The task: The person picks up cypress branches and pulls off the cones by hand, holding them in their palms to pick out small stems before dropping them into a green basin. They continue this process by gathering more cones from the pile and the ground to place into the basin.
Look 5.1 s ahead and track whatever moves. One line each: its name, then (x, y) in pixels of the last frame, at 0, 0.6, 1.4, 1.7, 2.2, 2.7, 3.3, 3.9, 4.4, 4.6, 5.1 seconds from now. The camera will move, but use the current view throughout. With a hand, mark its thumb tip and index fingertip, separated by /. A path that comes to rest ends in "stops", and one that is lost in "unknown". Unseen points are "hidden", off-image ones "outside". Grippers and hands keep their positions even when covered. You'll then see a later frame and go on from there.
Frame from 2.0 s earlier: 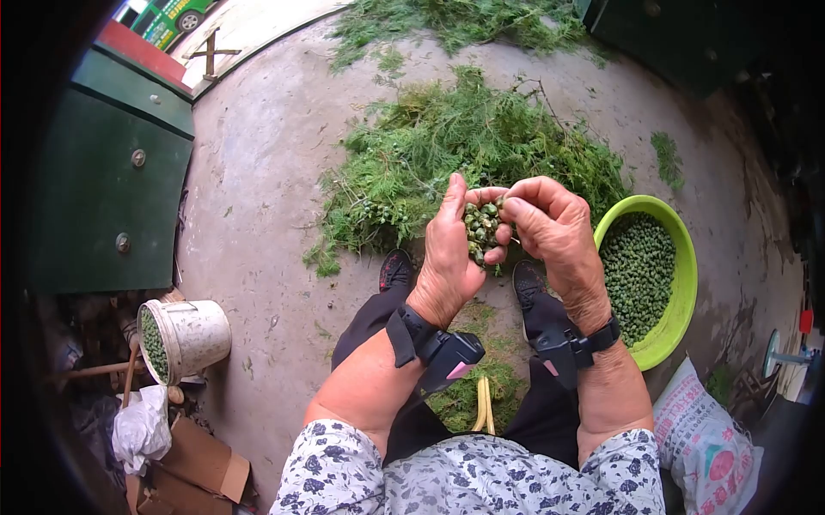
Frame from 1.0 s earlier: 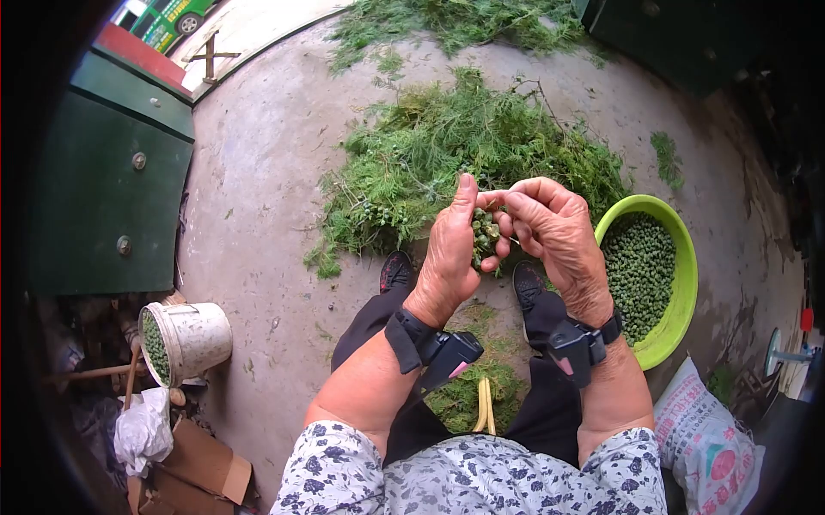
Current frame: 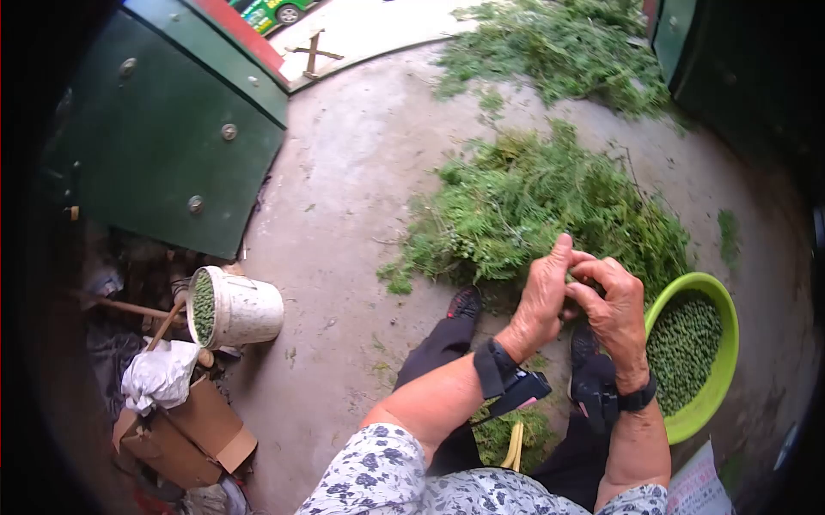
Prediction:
handful of green cypress cones: (566, 283) (562, 276) (548, 265) (545, 260) (547, 259) (548, 251) (569, 271) (567, 267) (580, 283) (579, 279) (587, 284)
left hand: (563, 235)/(590, 264) (556, 235)/(574, 249) (534, 225)/(552, 233) (526, 221)/(546, 225) (526, 221)/(551, 224) (523, 214)/(555, 210) (561, 233)/(575, 230) (556, 231)/(569, 223) (581, 248)/(585, 233) (582, 254)/(588, 238) (590, 257)/(593, 240)
right hand: (573, 286)/(579, 273) (710, 266)/(707, 265) (673, 254)/(668, 240) (604, 262)/(592, 257) (587, 273)/(582, 267) (585, 333)/(574, 322) (616, 263)/(594, 249) (616, 262)/(597, 249) (613, 265)/(599, 253) stops

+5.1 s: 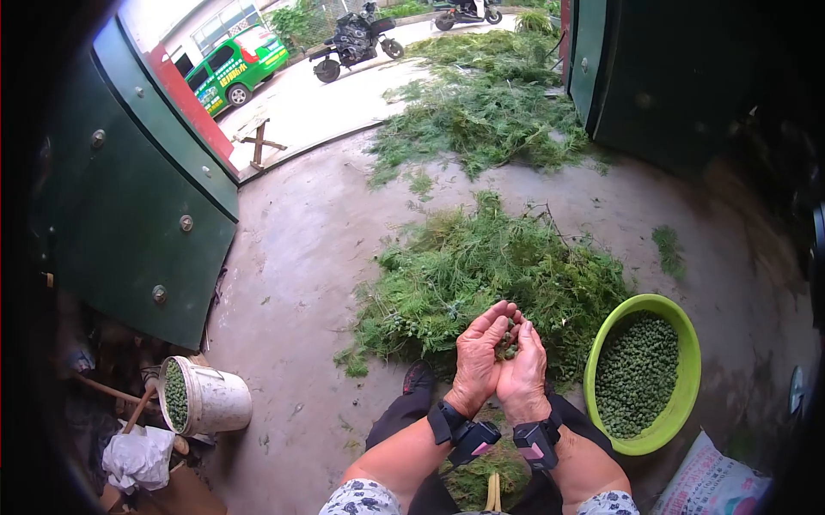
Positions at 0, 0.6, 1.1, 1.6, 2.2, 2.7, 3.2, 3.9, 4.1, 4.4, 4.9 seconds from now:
handful of green cypress cones: (507, 341) (497, 336) (501, 336) (502, 337) (484, 331) (491, 334) (506, 368) (532, 462) (510, 476) (476, 494) (481, 501)
left hand: (502, 319)/(505, 303) (481, 310)/(491, 295) (499, 326)/(502, 298) (489, 314)/(499, 295) (459, 307)/(480, 300) (469, 308)/(492, 303) (486, 340)/(511, 334) (515, 436)/(548, 433) (494, 446)/(530, 447) (458, 464)/(497, 469) (462, 470)/(503, 473)
right hand: (530, 322)/(516, 313) (537, 317)/(516, 307) (536, 317)/(520, 309) (539, 316)/(522, 309) (533, 318)/(511, 312) (533, 326)/(513, 326) (675, 334)/(674, 328) (557, 469)/(559, 463) (555, 482)/(556, 477) (502, 496)/(501, 491) (504, 485)/(501, 479)

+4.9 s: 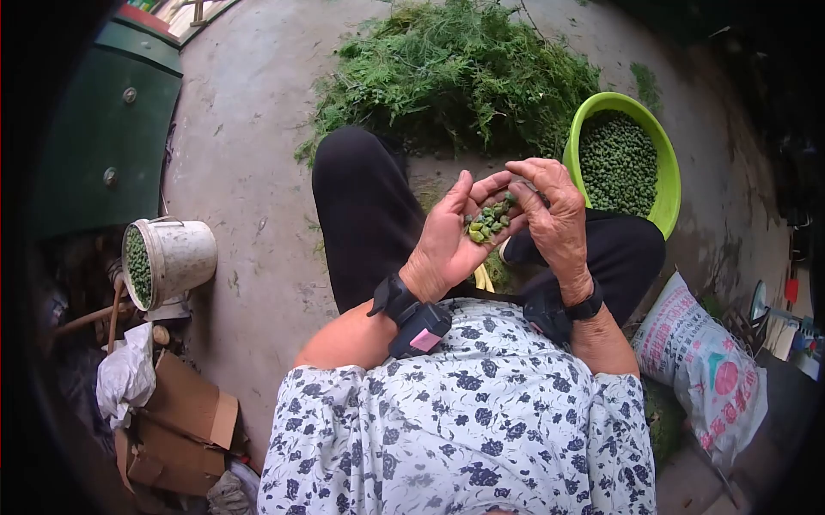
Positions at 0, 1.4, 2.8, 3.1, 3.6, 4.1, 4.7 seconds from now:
handful of green cypress cones: (489, 220) (491, 208) (474, 191) (495, 190) (504, 200) (553, 196) hidden
left hand: (462, 171)/(511, 177) (474, 166)/(505, 170) (430, 150)/(479, 157) (468, 141)/(510, 160) (486, 147)/(522, 164) (463, 138)/(502, 155) (374, 39)/(405, 45)
right hand: (517, 185)/(513, 171) (537, 200)/(533, 192) (529, 204)/(526, 198) (528, 171)/(498, 185) (515, 171)/(494, 183) (569, 173)/(551, 177) (573, 134)/(566, 134)

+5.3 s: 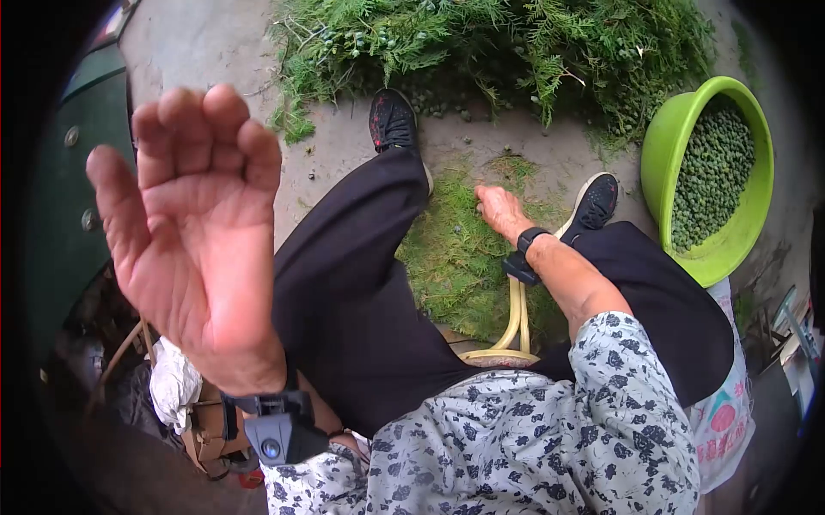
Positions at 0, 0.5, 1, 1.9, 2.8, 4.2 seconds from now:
left hand: (101, 171)/(135, 126) (94, 179)/(113, 163) (94, 188)/(111, 195) (97, 180)/(127, 165) (104, 178)/(142, 146) (213, 67)/outside
right hand: (481, 208)/(482, 198) (506, 161)/(509, 155) (500, 131)/(500, 121) (461, 147)/(451, 136) (493, 146)/(492, 137) (615, 184)/(618, 176)

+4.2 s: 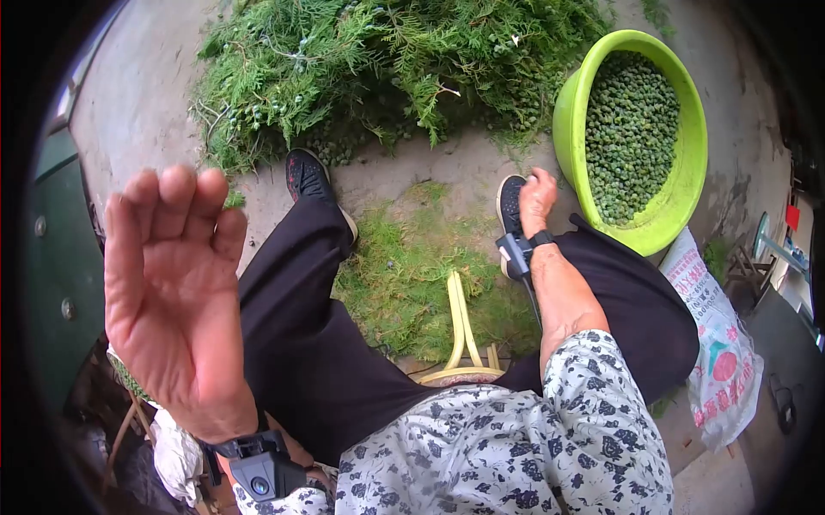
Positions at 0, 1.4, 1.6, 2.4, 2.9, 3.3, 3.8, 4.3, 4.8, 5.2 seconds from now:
handful of green cones mixed with needles: hidden hidden hidden hidden hidden (446, 91) (461, 69) (122, 157) (131, 119) (148, 95)
leafy cypress sprig: hidden hidden hidden hidden hidden (418, 101) (419, 56) (98, 98) hidden hidden
left hand: (107, 232)/(136, 182) (119, 201)/(154, 180) (122, 187)/(160, 171) (133, 193)/(178, 175) (133, 192)/(179, 175) (136, 183)/(174, 157) (150, 137)/(198, 101) unknown
right hand: (531, 178)/(532, 170) (510, 134)/(511, 126) (531, 126)/(537, 123) (473, 101)/(464, 97) (454, 89)/(437, 82) (462, 77)/(437, 73) (497, 20)/(450, 24) unknown

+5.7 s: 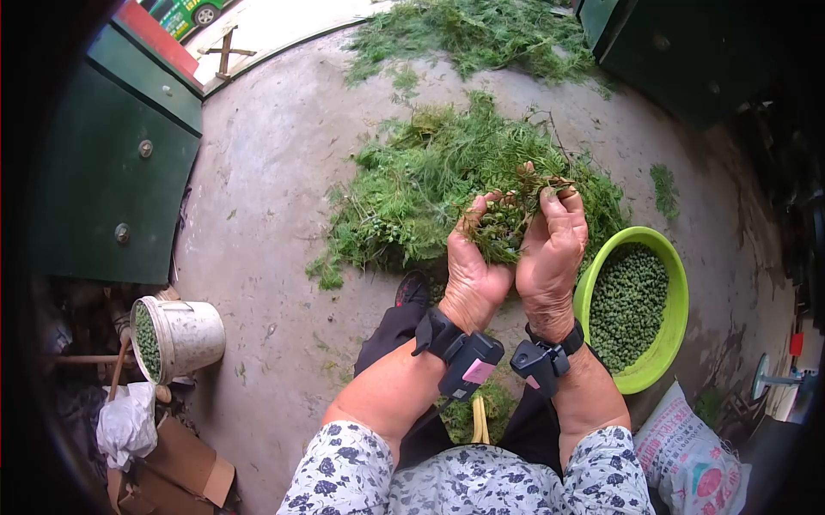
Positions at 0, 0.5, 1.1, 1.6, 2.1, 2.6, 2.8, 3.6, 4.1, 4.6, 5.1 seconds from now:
handful of green cones mixed with needles: (498, 237) (504, 235) (500, 228) (485, 222) (474, 208) (485, 205) (504, 215) (509, 220) (523, 240) (532, 252) (533, 253)
leafy cypress sprig: (531, 188) (545, 178) (569, 154) hidden hidden hidden hidden hidden hidden hidden hidden
left hand: (481, 198)/(496, 192) (488, 198)/(507, 192) (477, 196)/(500, 194) (465, 185)/(487, 184) (445, 179)/(468, 172) (455, 179)/(479, 164) (477, 185)/(504, 173) (484, 189)/(511, 180) (504, 205)/(528, 203) (525, 212)/(545, 214) (524, 212)/(546, 216)
right hand: (553, 190)/(552, 174) (569, 188)/(558, 179) (592, 165)/(584, 158) (502, 226)/(504, 211) (575, 198)/(571, 192) (532, 242)/(530, 226) (535, 234)/(536, 220) (560, 219)/(559, 207) (555, 221)/(551, 209) (561, 221)/(557, 210) (584, 210)/(575, 202)

